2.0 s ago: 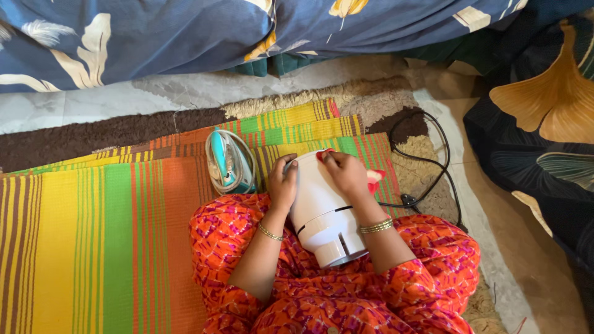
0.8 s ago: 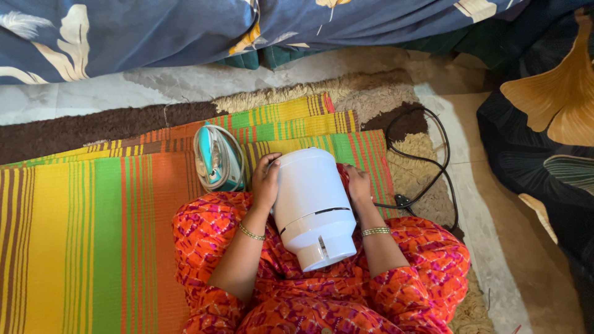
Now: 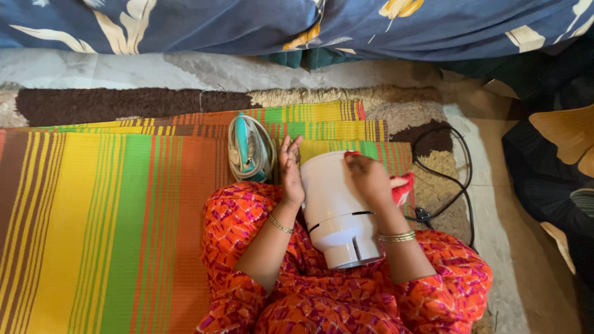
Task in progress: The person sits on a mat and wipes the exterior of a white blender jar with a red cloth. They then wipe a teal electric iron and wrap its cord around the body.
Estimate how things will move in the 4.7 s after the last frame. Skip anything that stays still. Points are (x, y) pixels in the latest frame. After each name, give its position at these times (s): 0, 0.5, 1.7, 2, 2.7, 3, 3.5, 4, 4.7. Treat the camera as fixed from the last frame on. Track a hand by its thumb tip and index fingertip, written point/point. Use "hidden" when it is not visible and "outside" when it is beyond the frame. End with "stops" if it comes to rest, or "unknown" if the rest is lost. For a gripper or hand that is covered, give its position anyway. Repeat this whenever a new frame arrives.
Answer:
red and white cloth: (399, 187) (378, 188) (390, 190) (381, 181) (394, 190) (394, 193) (387, 189) (388, 185) (390, 182)
left hand: (288, 161)/(288, 135) (277, 155)/(285, 137) (292, 154)/(302, 142) (290, 154)/(303, 142) (295, 152)/(310, 144) (296, 152)/(310, 145) (313, 153)/(322, 148) (314, 154)/(322, 148) (321, 158)/(319, 148)
right hand: (350, 159)/(352, 160) (310, 186)/(312, 189) (337, 164)/(342, 169) (317, 174)/(321, 178) (339, 160)/(341, 158) (350, 159)/(353, 160) (325, 170)/(332, 174) (328, 168)/(332, 167) (343, 167)/(348, 168)

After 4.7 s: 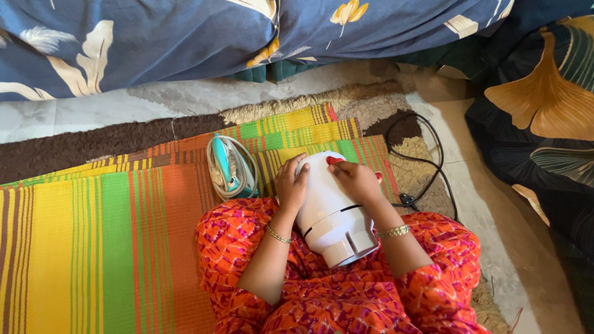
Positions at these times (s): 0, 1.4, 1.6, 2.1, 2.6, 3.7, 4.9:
red and white cloth: (376, 177) (381, 188) (380, 184) (376, 185) (366, 177) (376, 176) (341, 162)
left hand: (307, 165)/(304, 155) (305, 166)/(302, 157) (282, 165)/(278, 150) (278, 170)/(272, 152) (278, 166)/(275, 151) (301, 166)/(306, 155) (320, 174)/(321, 157)
right hand: (330, 170)/(335, 170) (335, 162)/(338, 169) (333, 159)/(336, 163) (308, 174)/(320, 174) (297, 182)/(306, 185) (320, 164)/(322, 165) (342, 160)/(341, 171)

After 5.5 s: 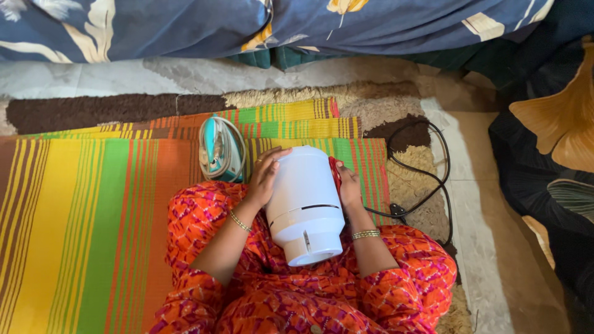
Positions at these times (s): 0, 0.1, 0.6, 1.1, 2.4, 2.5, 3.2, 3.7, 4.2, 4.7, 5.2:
white blender base: (304, 204) (304, 203) (306, 199) (305, 199) (306, 200) (306, 200) (305, 199) (305, 199) (307, 199) (303, 203) (303, 192)
red and white cloth: (334, 172) (335, 173) (336, 177) (339, 171) (331, 190) (331, 193) (342, 184) (342, 182) (342, 177) (338, 209) (345, 193)
left hand: (276, 162)/(290, 151) (274, 160)/(288, 151) (272, 159)/(285, 149) (270, 158)/(283, 147) (274, 161)/(286, 149) (275, 160)/(286, 150) (276, 161)/(287, 153) (277, 161)/(287, 154) (278, 161)/(288, 154) (281, 211)/(284, 201) (300, 221)/(285, 181)
right hand: (339, 162)/(330, 171) (340, 163)/(331, 170) (338, 168)/(331, 175) (340, 170)/(343, 185) (325, 198)/(335, 206) (325, 202)/(329, 209) (313, 202)/(326, 206) (302, 207)/(315, 208) (302, 198)/(311, 200) (329, 230)/(340, 210) (326, 211)/(348, 190)

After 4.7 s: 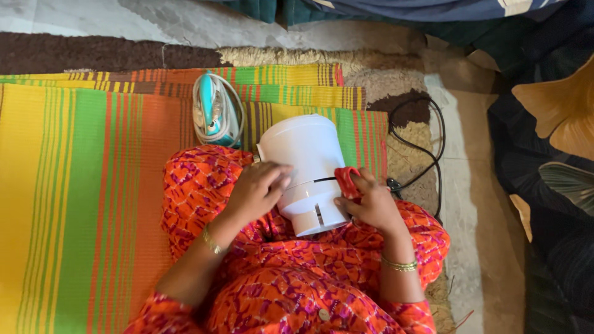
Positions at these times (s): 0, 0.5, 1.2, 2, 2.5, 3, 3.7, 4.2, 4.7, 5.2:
white blender base: (304, 173) (303, 161) (311, 132) (323, 86) (323, 86) (323, 86) (323, 86) (323, 86) (319, 93) (321, 94)
red and white cloth: (348, 181) (350, 164) (348, 137) (364, 127) (423, 228) (492, 203) (390, 159) (389, 151) (353, 124) (351, 125)
left hand: (288, 181)/(290, 171) (308, 192)/(292, 149) (293, 97)/(289, 87) (245, 199)/(241, 196) (273, 151)/(282, 147) (306, 143)/(305, 139) (286, 170)/(282, 162) (324, 162)/(319, 161) (362, 49)/(344, 26) (361, 53)/(341, 35)
right hand: (338, 201)/(350, 181) (332, 182)/(351, 161) (321, 141)/(348, 124) (378, 86)/(392, 85) (424, 260)/(438, 252) (521, 181)/(538, 187) (405, 127)/(405, 130) (396, 122)/(395, 123) (357, 103)/(356, 99) (347, 123)/(357, 98)

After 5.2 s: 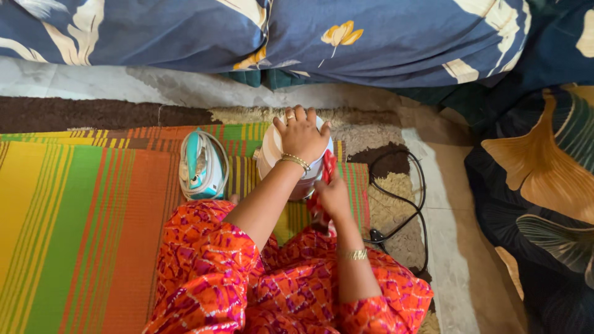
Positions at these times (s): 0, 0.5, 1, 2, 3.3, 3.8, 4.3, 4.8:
red and white cloth: (324, 186) (322, 187) (316, 192) (316, 187) (313, 188) (315, 186) (310, 206) (313, 186)
left hand: (326, 125)/(310, 111) (325, 125)/(309, 111) (325, 125)/(310, 113) (324, 123)/(309, 114) (306, 115)/(309, 105) (298, 115)/(298, 104) (299, 117)/(301, 104) (311, 126)/(315, 124)
right hand: (320, 185)/(330, 162) (311, 189)/(323, 167) (299, 192)/(309, 173) (316, 178)/(318, 172) (310, 176)/(314, 167) (314, 177)/(319, 171) (281, 196)/(290, 174) (308, 186)/(315, 183)

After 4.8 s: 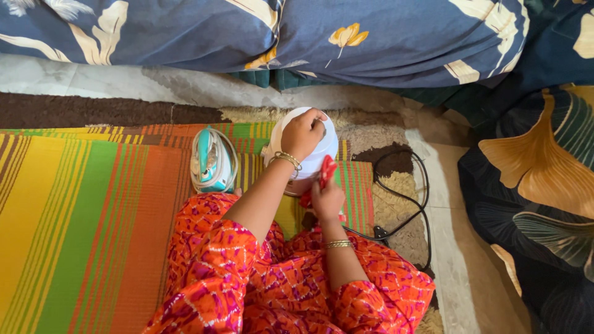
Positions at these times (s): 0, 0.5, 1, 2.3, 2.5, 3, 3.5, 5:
white blender base: (303, 151) (306, 148) (309, 151) (306, 146) (306, 147) (306, 148) (309, 157) (334, 169)
red and white cloth: (321, 181) (321, 197) (329, 202) (327, 203) (325, 196) (325, 197) (325, 207) (373, 217)
left hand: (320, 121)/(323, 119) (305, 125)/(308, 116) (303, 160)/(279, 129) (301, 155)/(276, 126) (301, 156)/(276, 127) (301, 157)/(276, 127) (271, 143)/(275, 134) (322, 170)/(315, 147)
right hand: (316, 181)/(323, 178) (295, 189)/(309, 192) (307, 193)/(321, 194) (298, 199)/(314, 201) (313, 188)/(325, 190) (324, 184)/(330, 172) (343, 175)/(338, 174) (391, 176)/(388, 181)

